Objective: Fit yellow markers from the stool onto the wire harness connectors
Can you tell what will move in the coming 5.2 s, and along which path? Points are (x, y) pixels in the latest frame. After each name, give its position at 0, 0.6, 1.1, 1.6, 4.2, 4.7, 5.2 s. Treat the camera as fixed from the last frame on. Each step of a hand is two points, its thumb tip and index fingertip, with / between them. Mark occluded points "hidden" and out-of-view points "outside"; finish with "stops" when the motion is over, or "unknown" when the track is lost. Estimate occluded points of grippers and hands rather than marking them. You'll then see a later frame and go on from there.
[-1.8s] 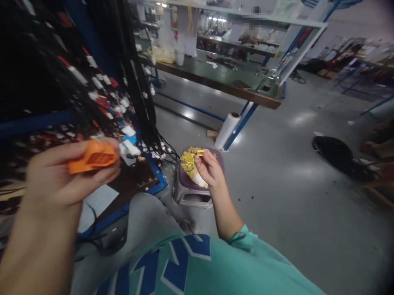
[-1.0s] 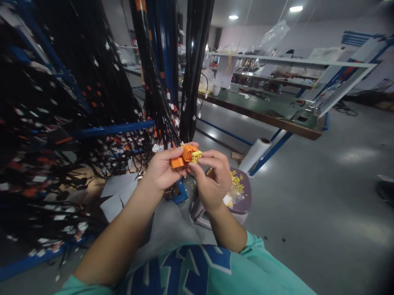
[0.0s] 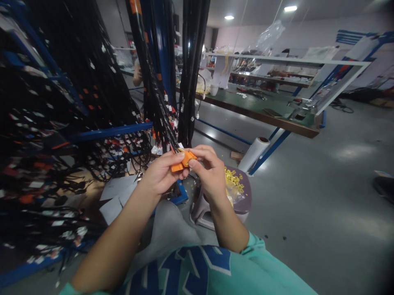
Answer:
orange harness connector: (189, 157) (187, 155) (187, 154) (197, 150) hidden hidden hidden
orange harness connector: (177, 168) (174, 164) (174, 163) (166, 164) hidden hidden hidden
left hand: (189, 157)/(190, 155) (180, 152)/(185, 151) (180, 151)/(189, 154) (175, 155)/(189, 156) unknown
right hand: (189, 161)/(188, 152) (190, 160)/(186, 149) (192, 159)/(189, 151) (202, 151)/(199, 144) (236, 174)/(238, 174) (237, 173)/(239, 173) (232, 167)/(231, 166)

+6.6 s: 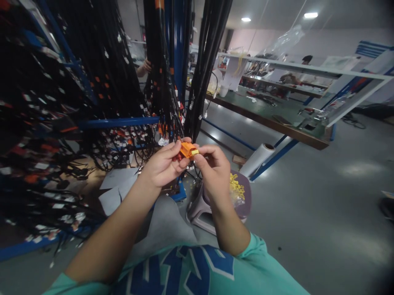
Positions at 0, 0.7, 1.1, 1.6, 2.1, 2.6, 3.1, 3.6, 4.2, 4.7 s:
left hand: (181, 143)/(189, 140) (184, 148)/(191, 139) (187, 147)/(192, 144) (182, 146)/(192, 142) (182, 146)/(194, 143) (184, 148)/(194, 144) (185, 149)/(193, 145) (183, 147)/(192, 144) (184, 144)/(194, 145) (188, 137)/(195, 147)

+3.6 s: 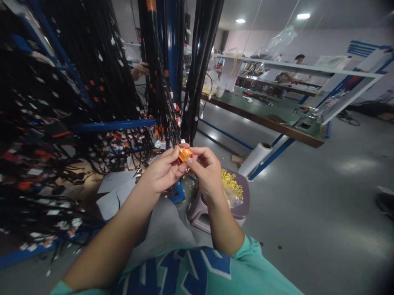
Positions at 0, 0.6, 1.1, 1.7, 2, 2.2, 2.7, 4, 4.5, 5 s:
orange harness connector: hidden hidden hidden hidden (169, 163) (147, 171) (106, 181) (124, 166) hidden hidden
orange harness connector: (185, 154) (186, 154) (187, 154) (185, 155) (154, 159) (115, 164) (51, 176) hidden hidden hidden
black wire harness with red and white connectors: hidden hidden hidden hidden (168, 131) (168, 131) hidden (166, 124) (178, 128) (171, 131)
left hand: (179, 149)/(188, 147) (179, 146)/(190, 147) (183, 140)/(190, 149) (179, 144)/(190, 149) (157, 146)/(165, 155) (128, 148)/(128, 164) (75, 153)/(63, 180) (126, 121)/(138, 120) (162, 129)/(169, 117) (165, 137)/(170, 131)
right hand: (186, 159)/(189, 152) (188, 159)/(188, 153) (187, 159)/(188, 155) (199, 146)/(195, 142) (188, 139)/(185, 138) (172, 126)/(166, 128) unknown

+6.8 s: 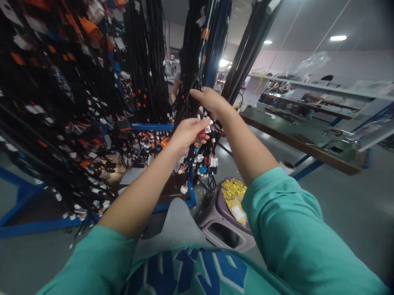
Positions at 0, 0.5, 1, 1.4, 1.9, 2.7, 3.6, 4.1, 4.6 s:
black wire harness with red and white connectors: (202, 131) (199, 129) (203, 134) (204, 135) (202, 135) (215, 135) (215, 133) stops
left hand: (211, 119)/(208, 127) (195, 125)/(201, 125) (196, 131)/(201, 128) (202, 128)/(204, 130) unknown
right hand: (187, 88)/(192, 97) (193, 93)/(196, 105) (193, 117)/(200, 116) (195, 111)/(200, 115) (195, 112)/(200, 113) (218, 122)/(215, 120) (217, 125)/(217, 125) (213, 131)/(213, 128) (212, 133)/(210, 126)

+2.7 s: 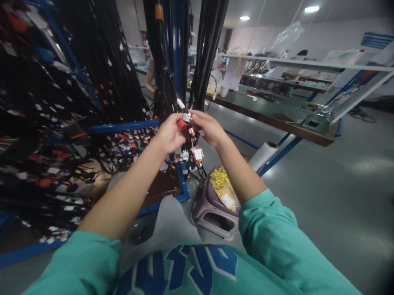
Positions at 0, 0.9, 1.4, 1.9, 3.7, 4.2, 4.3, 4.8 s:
left hand: (184, 115)/(190, 117) (178, 102)/(192, 107) (192, 111)/(190, 112) unknown
right hand: (189, 115)/(186, 112) (188, 119)/(188, 118) (182, 126)/(184, 123) (183, 128)/(181, 120) (248, 198)/(250, 199) (246, 196)/(248, 197) (246, 196)/(248, 197) (255, 173)/(251, 176)

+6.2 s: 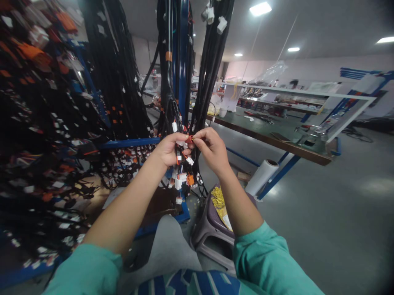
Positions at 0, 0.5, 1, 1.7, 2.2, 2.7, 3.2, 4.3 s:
black wire harness with red and white connectors: (183, 149) (183, 150) (186, 150) (184, 154) (185, 157) (184, 159) (187, 159) (185, 153)
left hand: (188, 139)/(191, 140) (189, 140)/(191, 143) (191, 136)/(194, 139) (178, 130)/(194, 137) (193, 157)/(194, 153) (186, 164)/(192, 160) (197, 172)/(201, 166) (193, 167)/(192, 158)
right hand: (196, 138)/(194, 142) (192, 141)/(194, 140) (195, 139)/(198, 139) (201, 151)/(194, 153) (188, 173)/(184, 173) (194, 178)/(190, 172) (202, 169)/(196, 173) unknown

